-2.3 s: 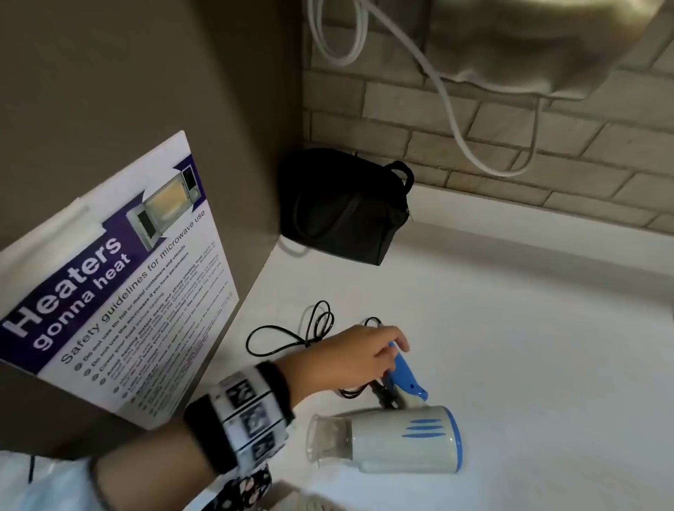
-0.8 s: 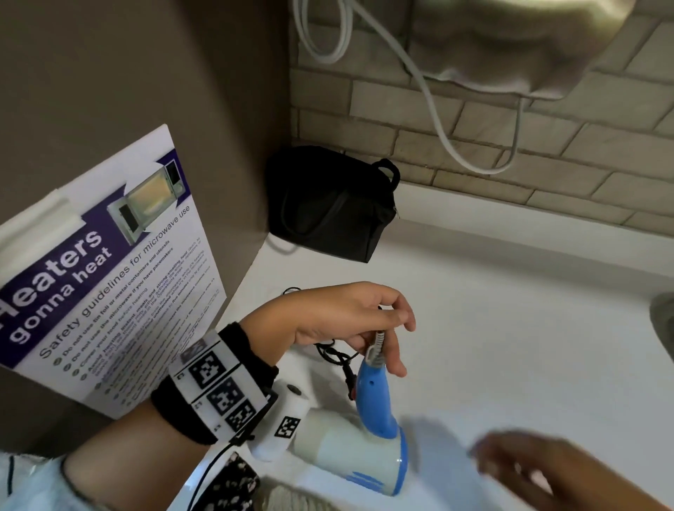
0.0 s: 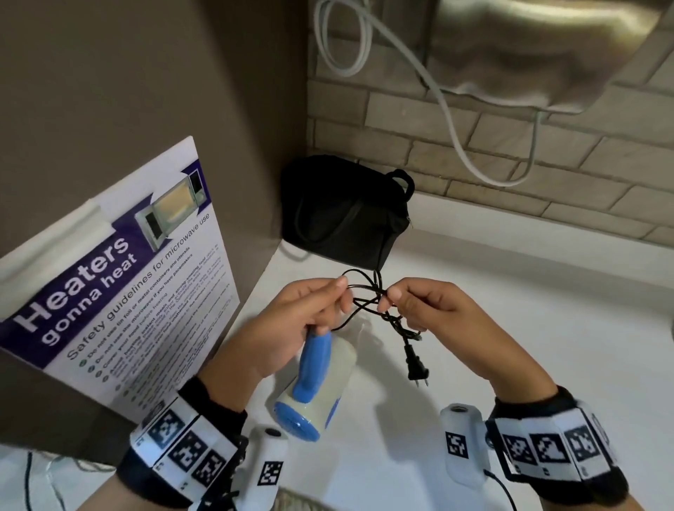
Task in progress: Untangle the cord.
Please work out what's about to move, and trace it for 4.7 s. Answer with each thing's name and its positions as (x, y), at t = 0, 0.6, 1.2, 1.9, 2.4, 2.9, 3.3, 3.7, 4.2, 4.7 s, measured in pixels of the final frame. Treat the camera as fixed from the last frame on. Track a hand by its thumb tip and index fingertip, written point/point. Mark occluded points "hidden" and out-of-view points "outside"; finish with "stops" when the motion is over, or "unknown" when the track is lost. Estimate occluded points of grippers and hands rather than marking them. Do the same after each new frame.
white and blue hair dryer: (318, 385) (333, 425) (326, 433) (335, 437) stops
black power cord: (374, 300) (373, 339) (396, 342) (394, 355) (382, 325) (389, 332) (372, 324) (379, 315) (383, 306) (397, 316)
left hand: (342, 278)/(346, 311) (290, 290)/(297, 308) (269, 311)/(270, 321) (380, 317)/(385, 322) (354, 272)/(371, 290) (315, 247)/(334, 265) (332, 255)/(347, 280) (288, 250)/(307, 267) (261, 271)/(268, 272) (260, 311)/(271, 320)
right hand: (389, 287)/(378, 311) (402, 304)/(399, 327) (421, 315)/(422, 336) (392, 303)/(391, 331) (400, 254)/(368, 284) (385, 273)/(372, 300) (375, 263)/(375, 290) (392, 273)/(394, 297) (420, 299)/(424, 318) (441, 289)/(439, 306)

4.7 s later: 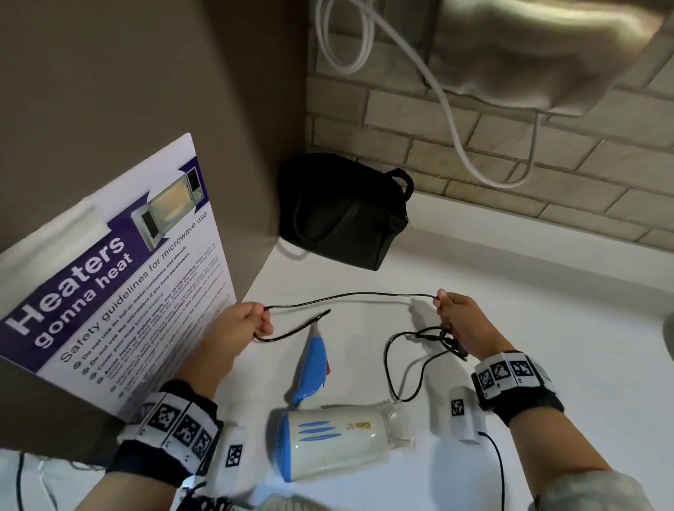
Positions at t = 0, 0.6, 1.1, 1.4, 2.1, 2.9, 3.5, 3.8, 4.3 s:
black power cord: (395, 316) (404, 351) (367, 305) (369, 303) (376, 281) (386, 290) (376, 285) (386, 283) (395, 264)
left hand: (257, 310)/(268, 320) (391, 294)/(395, 298) (353, 261)/(365, 282) (333, 252)/(350, 270) (304, 256)/(320, 276) (282, 258)/(298, 272) (251, 260)/(266, 266) (255, 265)/(270, 269) (283, 290)/(302, 298)
right hand: (439, 290)/(436, 307) (399, 286)/(403, 310) (427, 255)/(405, 272) (407, 271)/(391, 293) (389, 287)/(395, 300) (408, 276)/(402, 288) (425, 295)/(414, 298) (437, 289)/(426, 296) (444, 279)/(436, 296)

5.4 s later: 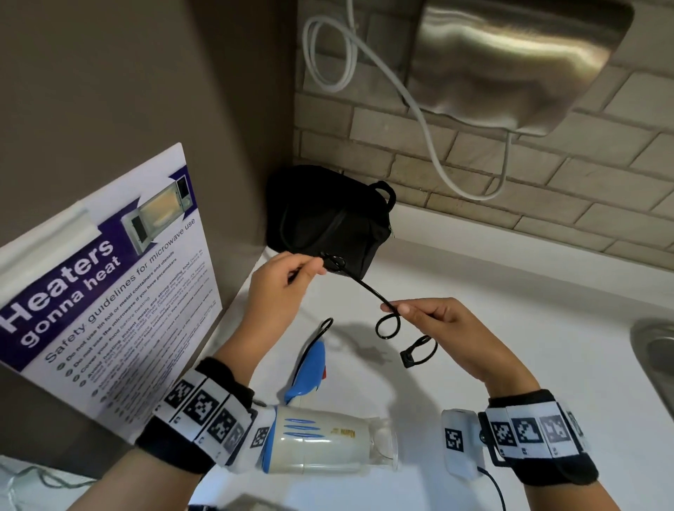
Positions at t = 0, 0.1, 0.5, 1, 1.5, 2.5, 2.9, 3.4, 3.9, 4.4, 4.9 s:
black power cord: (363, 284) (357, 283) (341, 274) (337, 275) (355, 247) (339, 269) (340, 276) (345, 293) (332, 295) (337, 304) (335, 316)
left hand: (318, 257)/(327, 269) (302, 251)/(315, 264) (257, 234)/(273, 243) (252, 243)/(266, 253) (271, 265)/(286, 274) (285, 251)/(308, 276) (314, 278)/(332, 293) (333, 285)/(334, 286) (288, 265)/(302, 280) (287, 276)/(300, 290) (306, 284)/(319, 297)
right hand: (403, 309)/(385, 309) (405, 308)/(389, 308) (413, 306)/(404, 316) (422, 323)/(419, 339) (419, 310)/(411, 310) (389, 279)/(373, 279) (380, 285)/(372, 248) (382, 304)/(354, 268) (360, 297)/(357, 310) (382, 295)/(381, 313) (377, 311)/(375, 327)

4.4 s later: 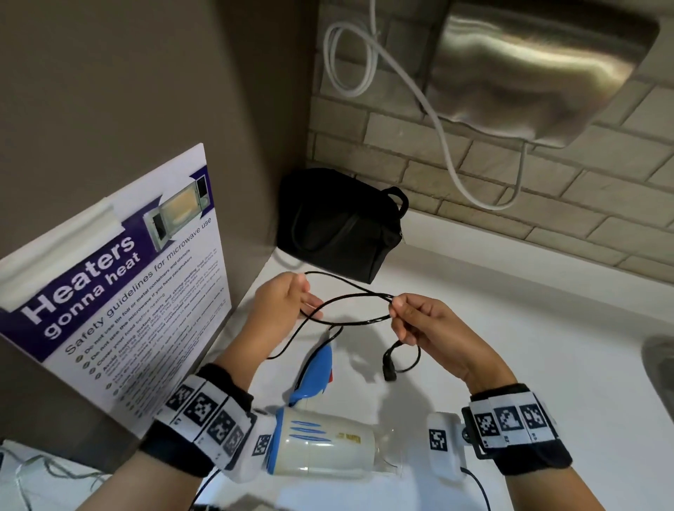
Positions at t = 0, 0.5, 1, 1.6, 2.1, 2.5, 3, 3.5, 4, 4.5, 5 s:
black power cord: (348, 308) (345, 320) (338, 327) (337, 328) (344, 328) (353, 316) (355, 276) (362, 293) (363, 299) (352, 292) (374, 279)
left hand: (299, 278)/(310, 292) (317, 286)/(330, 300) (289, 263)/(301, 277) (296, 246)/(312, 252) (312, 249)/(321, 254) (327, 256)/(360, 271) (280, 286)/(292, 301) (302, 329)/(311, 331) (341, 325)/(347, 329) (351, 312)/(353, 309) (388, 324)/(385, 327)
right hand: (393, 300)/(391, 319) (387, 317)/(385, 333) (417, 315)/(413, 323) (397, 349)/(389, 366) (393, 334)/(383, 348) (405, 289)/(393, 290) (442, 272)/(431, 243) (424, 272)/(414, 237) (402, 275)/(409, 236) (385, 274)/(390, 289) (402, 254)/(402, 265)

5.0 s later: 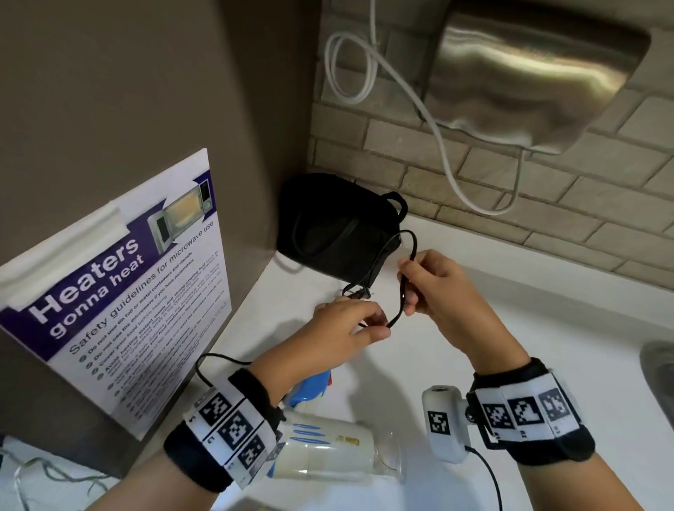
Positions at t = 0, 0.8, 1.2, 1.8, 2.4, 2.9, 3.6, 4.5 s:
black power cord: (374, 282) (319, 245) (322, 248) (356, 272) (355, 277) (367, 283) (362, 288) (374, 278)
left hand: (387, 327)/(385, 330) (262, 213)/(276, 228) (262, 240)/(276, 251) (346, 304)/(345, 282) (359, 296)/(372, 293) (358, 304)/(374, 304) (353, 299)/(361, 306) (356, 273)/(371, 273)
right hand: (401, 258)/(401, 269) (416, 301)/(425, 326) (441, 321)/(437, 341) (411, 290)/(394, 293) (374, 308)/(368, 311) (380, 317)/(370, 298) (375, 320)/(364, 321) (386, 284)/(382, 316)

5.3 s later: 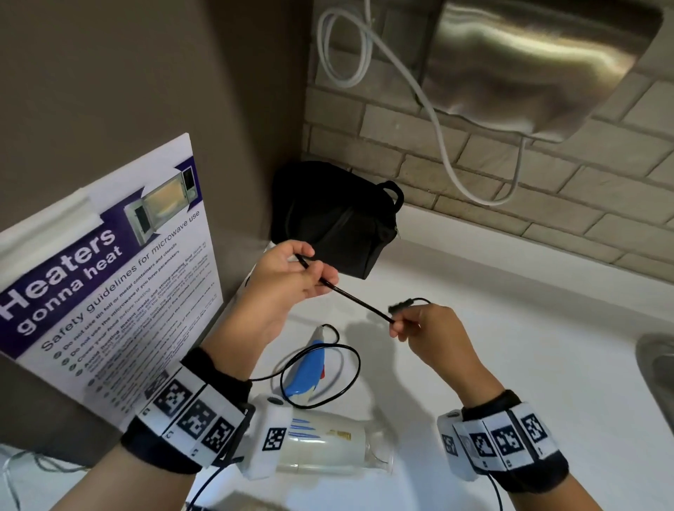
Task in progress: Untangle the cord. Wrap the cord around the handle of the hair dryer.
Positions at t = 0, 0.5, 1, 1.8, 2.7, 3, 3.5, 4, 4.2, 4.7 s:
white and blue hair dryer: (319, 437) (319, 437) (319, 437) (319, 437) (322, 437) (305, 433) (281, 439) (304, 433) (320, 405) (338, 391)
black power cord: (342, 293) (337, 289) (351, 311) (342, 294) (335, 314) (323, 300) (305, 295) (347, 299) (328, 288) (347, 326)
left hand: (318, 260)/(315, 254) (289, 252)/(289, 246) (321, 286)/(312, 273) (284, 310)/(289, 306) (324, 409)/(340, 365) (345, 380)/(355, 342) (369, 326)/(380, 346) (370, 345)/(413, 317) (367, 317)/(402, 281) (355, 250)/(398, 260)
right hand: (410, 324)/(392, 338) (436, 327)/(425, 336) (457, 327)/(453, 333) (420, 334)/(424, 322) (395, 283)/(369, 271) (403, 262)/(374, 225) (350, 250)/(364, 225) (371, 257)/(338, 311) (377, 287)/(367, 326) (378, 298)/(371, 330)

